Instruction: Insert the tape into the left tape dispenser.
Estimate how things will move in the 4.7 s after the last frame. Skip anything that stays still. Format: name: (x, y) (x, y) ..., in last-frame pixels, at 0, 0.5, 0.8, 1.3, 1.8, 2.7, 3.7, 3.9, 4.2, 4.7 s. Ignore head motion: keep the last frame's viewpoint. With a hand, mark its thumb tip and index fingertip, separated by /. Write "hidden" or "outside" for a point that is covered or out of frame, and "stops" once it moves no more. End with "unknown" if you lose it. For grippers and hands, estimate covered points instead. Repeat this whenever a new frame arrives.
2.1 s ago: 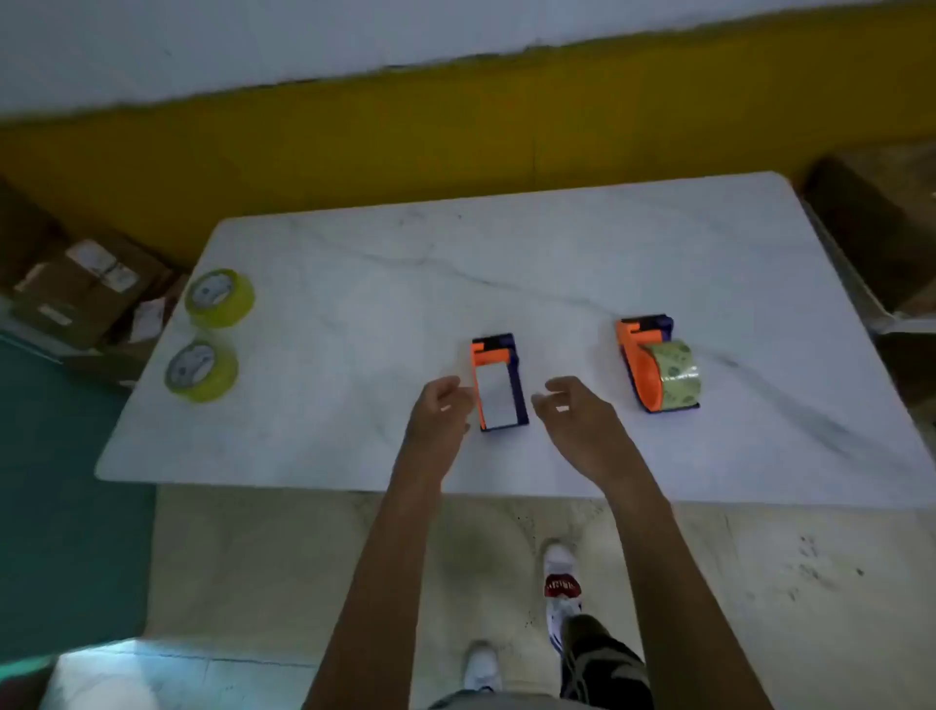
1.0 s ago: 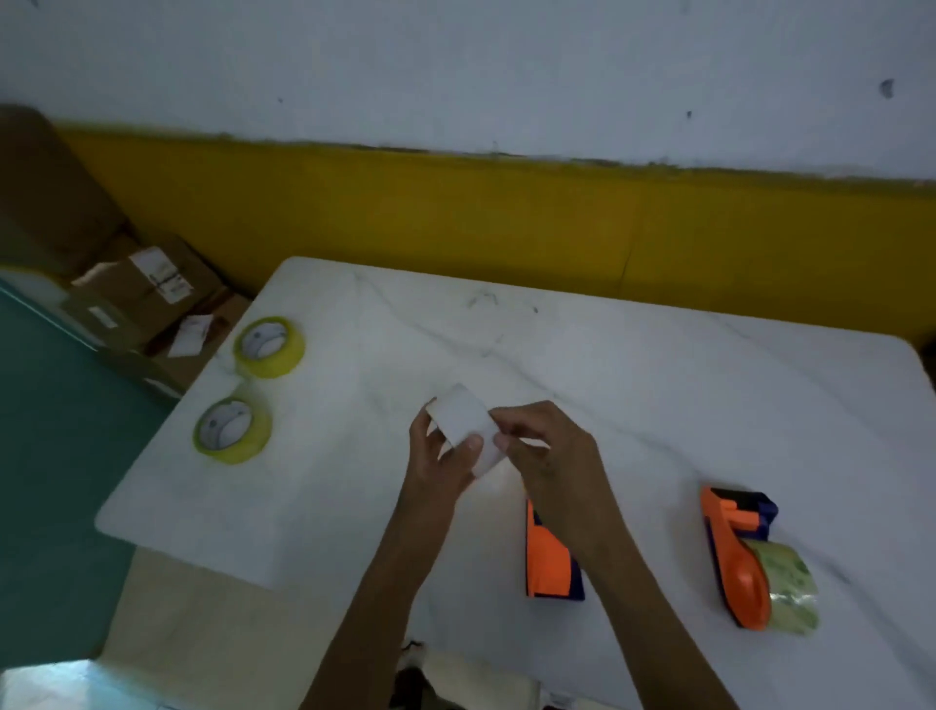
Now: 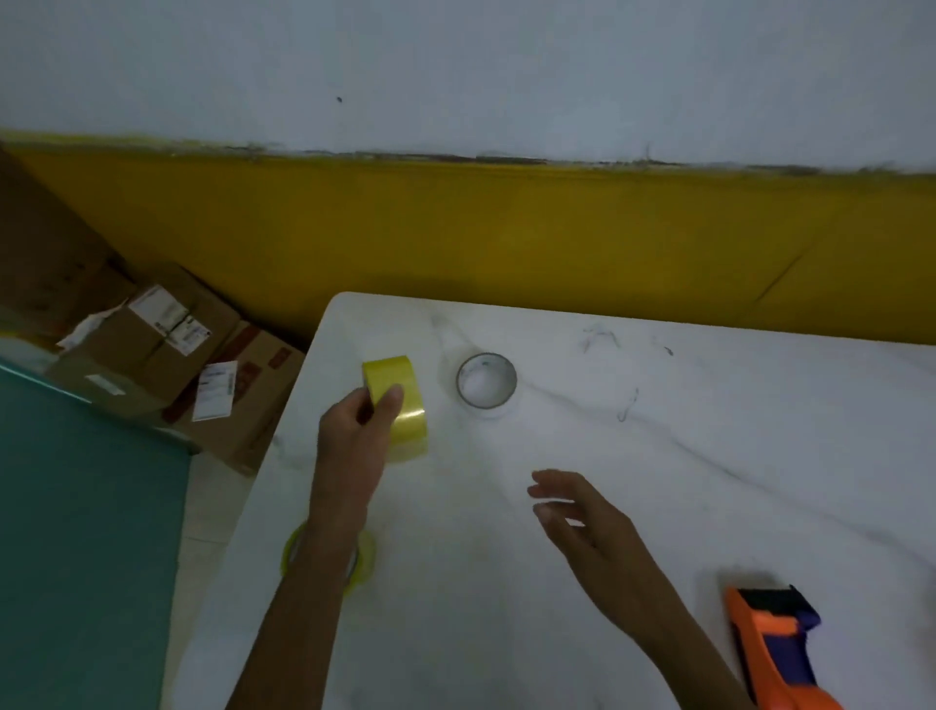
yellow tape roll: (393, 401) (932, 646) outside outside outside outside outside outside outside outside
orange and blue tape dispenser: (780, 659) (780, 659) (780, 659) (797, 681) (795, 687) (754, 655) (805, 697) (773, 669) (757, 661) (757, 651)
left hand: (400, 389)/(400, 419) outside outside outside outside outside/(813, 695) outside outside outside outside
right hand: (543, 505)/(532, 475) outside/(895, 643) outside outside (883, 706)/(840, 699) outside (810, 590)/(784, 568) (831, 595)/(771, 591) (830, 638)/(767, 640) (867, 653)/(857, 678)

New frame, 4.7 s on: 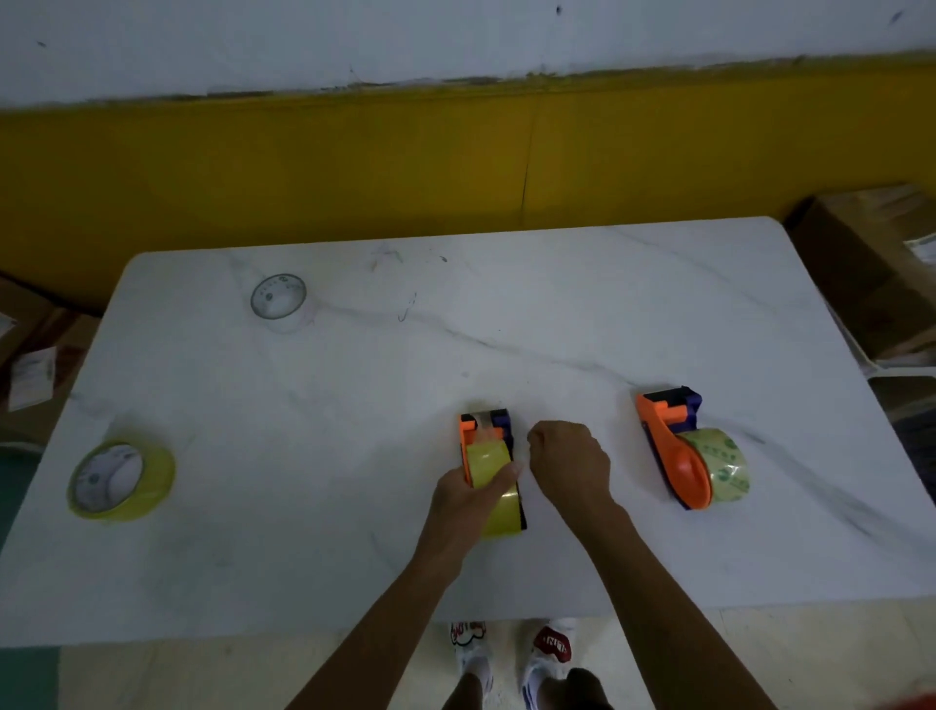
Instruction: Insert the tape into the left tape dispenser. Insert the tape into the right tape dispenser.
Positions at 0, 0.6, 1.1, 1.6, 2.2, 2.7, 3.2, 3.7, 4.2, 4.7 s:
green-printed used tape roll: (718, 464) (720, 469) (733, 468) (814, 426) (604, 398) (269, 352) (225, 353) stops
yellow tape roll: (121, 479) (121, 479) (121, 479) (121, 479) (121, 479) (121, 479) (121, 479) (249, 416) (625, 432) (783, 472)
orange and blue tape dispenser: (677, 445) (681, 445) (682, 463) (672, 465) (675, 456) stops
left hand: (521, 462)/(512, 480) (725, 432)/(707, 460) (730, 434)/(744, 453) (731, 490)/(711, 494) (637, 399)/(588, 362) (289, 352)/(236, 332) (193, 414)/(129, 402) (180, 401)/(197, 397) (659, 431)/(642, 394) (812, 511)/(839, 474)
right hand: (549, 439)/(545, 459) (741, 450)/(733, 448) (742, 468)/(744, 455) (833, 408)/(829, 400) (662, 377)/(634, 379) (375, 341)/(358, 344) (269, 329)/(255, 332) (205, 436)/(215, 363) (661, 407)/(654, 408) (842, 431)/(810, 411)

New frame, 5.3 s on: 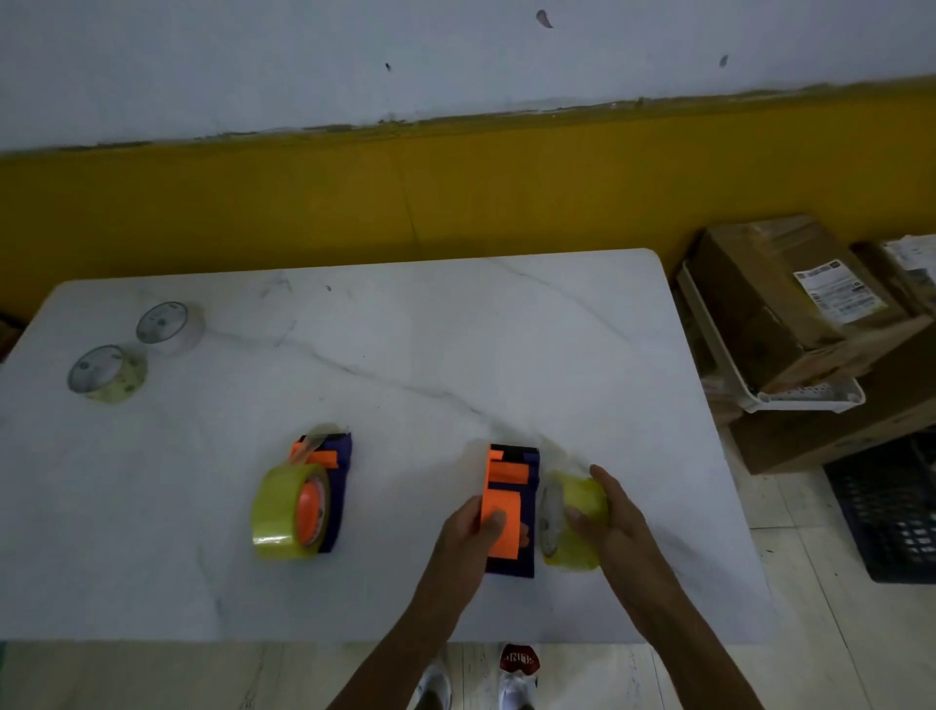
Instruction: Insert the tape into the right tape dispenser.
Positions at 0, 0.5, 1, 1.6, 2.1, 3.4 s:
yellow tape roll: (572, 520) (521, 532) (512, 535) (503, 542) (502, 543) (479, 497)
orange and blue tape dispenser: (510, 508) (508, 509) (505, 511) (510, 518) (510, 519) (482, 478)
right hand: (566, 507)/(587, 464) (507, 487)/(498, 503) (498, 474)/(501, 485) (523, 374)/(527, 392) (527, 414)/(532, 420) (526, 481)/(520, 486)

